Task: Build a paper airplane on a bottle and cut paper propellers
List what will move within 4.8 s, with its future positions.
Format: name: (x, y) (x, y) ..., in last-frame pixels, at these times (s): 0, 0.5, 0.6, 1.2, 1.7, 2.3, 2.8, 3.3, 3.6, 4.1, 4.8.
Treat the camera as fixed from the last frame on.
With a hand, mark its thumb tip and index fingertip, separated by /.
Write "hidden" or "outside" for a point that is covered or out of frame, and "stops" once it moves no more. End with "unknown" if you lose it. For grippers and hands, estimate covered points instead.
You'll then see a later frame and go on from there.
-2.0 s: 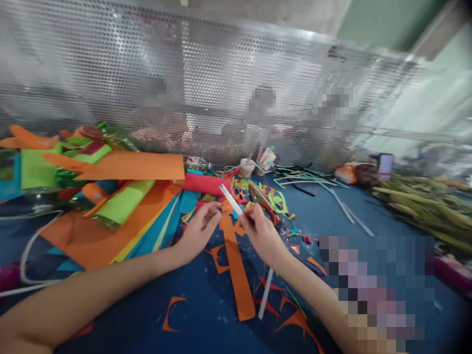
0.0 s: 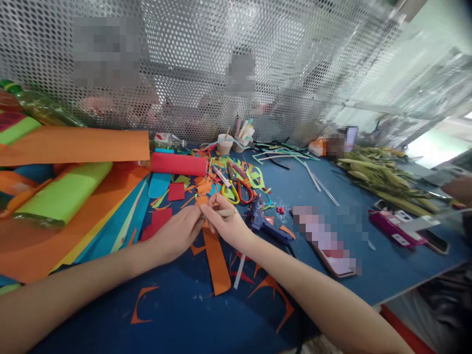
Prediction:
orange paper strip: (214, 251) (214, 251) (214, 251) (215, 265) (212, 265) stops
beige marking pencil: (220, 207) (222, 208) (223, 209) (217, 201) (215, 208) (214, 209) (214, 207) (217, 205) (220, 204) (223, 206) (230, 198)
left hand: (204, 219)/(206, 220) (206, 220)/(208, 224) (207, 219)/(208, 222) (219, 281)/(217, 243) (221, 281)/(213, 240) (219, 278)/(212, 241) (219, 276)/(212, 240) (217, 274)/(213, 240) (217, 275)/(213, 241) (217, 275)/(213, 241) (212, 268)/(210, 249)
right hand: (203, 204)/(213, 209) (203, 202)/(215, 211) (205, 202)/(216, 211) (211, 197)/(216, 201) (205, 202)/(215, 208) (204, 205)/(213, 210) (203, 202)/(213, 209) (208, 199)/(216, 207) (211, 199)/(220, 207) (215, 202)/(225, 208) (224, 187)/(224, 196)

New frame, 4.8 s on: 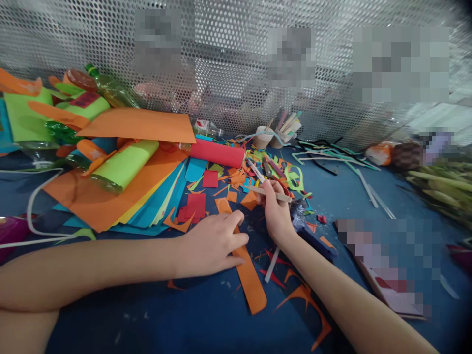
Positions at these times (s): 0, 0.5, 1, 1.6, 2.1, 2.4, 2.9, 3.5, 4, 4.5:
orange paper strip: (242, 258) (247, 248) (230, 227) (232, 225) stops
beige marking pencil: (271, 194) (273, 193) (268, 191) (266, 192) (254, 204) (253, 205) (251, 207) (249, 206) (255, 204) (259, 206)
left hand: (245, 260)/(242, 241) (244, 236)/(238, 235) (239, 206)/(237, 206) (253, 267)/(239, 236) (253, 281)/(239, 234) stops
right hand: (266, 181)/(263, 191) (269, 180)/(261, 187) (256, 188)/(262, 183) (263, 185)/(254, 184) (242, 196)/(251, 203) (241, 198)/(250, 205) (239, 199)/(249, 207) (238, 198)/(246, 206) (245, 197)/(253, 205) (249, 199)/(258, 205)

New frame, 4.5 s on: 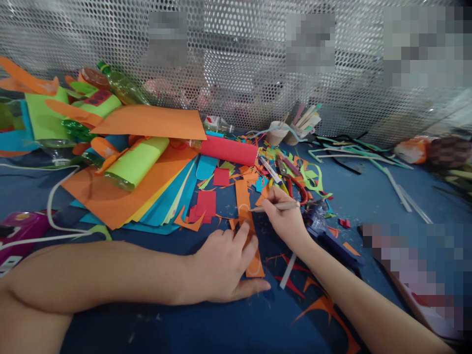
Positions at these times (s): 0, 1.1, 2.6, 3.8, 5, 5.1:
orange paper strip: (246, 224) (248, 223) (250, 240) (250, 240) (243, 231) (243, 219)
beige marking pencil: (275, 207) (280, 204) (270, 200) (285, 196) stops
scissors with yellow and red handles: (289, 185) (289, 185) (289, 185) (289, 185) (310, 166) (310, 172)
left hand: (271, 289)/(255, 237) (270, 282)/(258, 234) (246, 200)/(248, 198) (251, 221)/(243, 188) (248, 213)/(256, 177) (253, 202)/(248, 162)
right hand: (264, 200)/(275, 207) (267, 189)/(273, 200) (277, 183)/(269, 195) (317, 212)/(332, 220) (298, 191)/(294, 186) (291, 190)/(290, 188)

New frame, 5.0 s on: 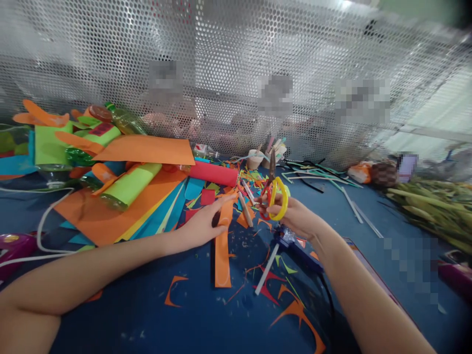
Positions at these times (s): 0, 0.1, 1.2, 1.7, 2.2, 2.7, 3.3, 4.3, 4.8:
orange paper strip: (223, 241) (221, 229) (217, 207) (219, 209) (221, 212) (221, 211) (220, 208) (211, 195) (210, 192)
scissors with yellow and red handles: (274, 187) (272, 192) (248, 229) (247, 229) (247, 229) (247, 227) (246, 222) (245, 218) (245, 217)
left hand: (229, 226)/(234, 196) (231, 216)/(227, 184) (224, 190)/(224, 191) (227, 198)/(226, 198) (228, 200)/(227, 199) (227, 198)/(228, 195) (225, 196)/(230, 195) (218, 189)/(219, 195) (217, 186)/(219, 193)
right hand: (265, 206)/(264, 203) (258, 206)/(259, 205) (246, 215)/(239, 245) (234, 224)/(236, 243) (234, 224)/(239, 246) (236, 219)/(245, 244) (236, 218)/(248, 243) (235, 219)/(249, 239) (236, 218)/(250, 238)

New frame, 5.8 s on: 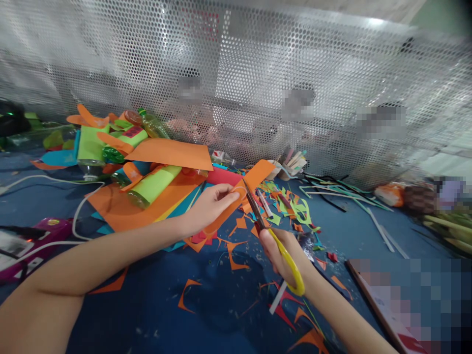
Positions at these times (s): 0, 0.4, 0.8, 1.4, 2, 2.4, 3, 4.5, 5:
orange paper strip: (235, 198) (234, 195) (243, 189) (231, 188) (228, 200) (231, 206) (231, 205) (226, 194) (226, 186)
scissors with yellow and red handles: (264, 228) (264, 227) (268, 225) (262, 238) (255, 244) (257, 240) (259, 239) (263, 231) (263, 230)
left hand: (241, 194)/(239, 203) (237, 192)/(235, 203) (243, 206)/(238, 213) (238, 198)/(234, 216) (239, 199)/(232, 218) (241, 205)/(233, 225) (241, 206)/(235, 223) (241, 199)/(243, 199) (240, 198)/(242, 196)
right hand: (257, 228)/(269, 251) (255, 228)/(271, 249) (261, 221)/(272, 244) (259, 235)/(263, 259) (257, 247)/(245, 258) (257, 245)/(247, 254) (258, 242)/(251, 258) (259, 229)/(266, 252) unknown

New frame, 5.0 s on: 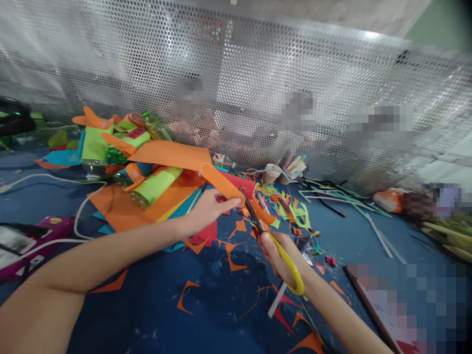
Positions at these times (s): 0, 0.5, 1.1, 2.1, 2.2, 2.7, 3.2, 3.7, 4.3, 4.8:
orange paper strip: (227, 189) (225, 181) (228, 182) (233, 184) (233, 183) (233, 187) (242, 210) (242, 207) (244, 226) (242, 227)
scissors with yellow and red handles: (262, 232) (261, 231) (261, 232) (263, 236) (262, 236) (262, 232) (279, 220) (279, 219) (265, 234) (264, 237)
left hand: (241, 200)/(243, 199) (240, 199)/(242, 199) (237, 194)/(234, 204) (242, 199)/(246, 209) (242, 199)/(246, 210) (242, 200)/(247, 210) (248, 213)/(249, 221) (238, 199)/(237, 199) (247, 208)/(246, 210) (247, 206)/(246, 210)

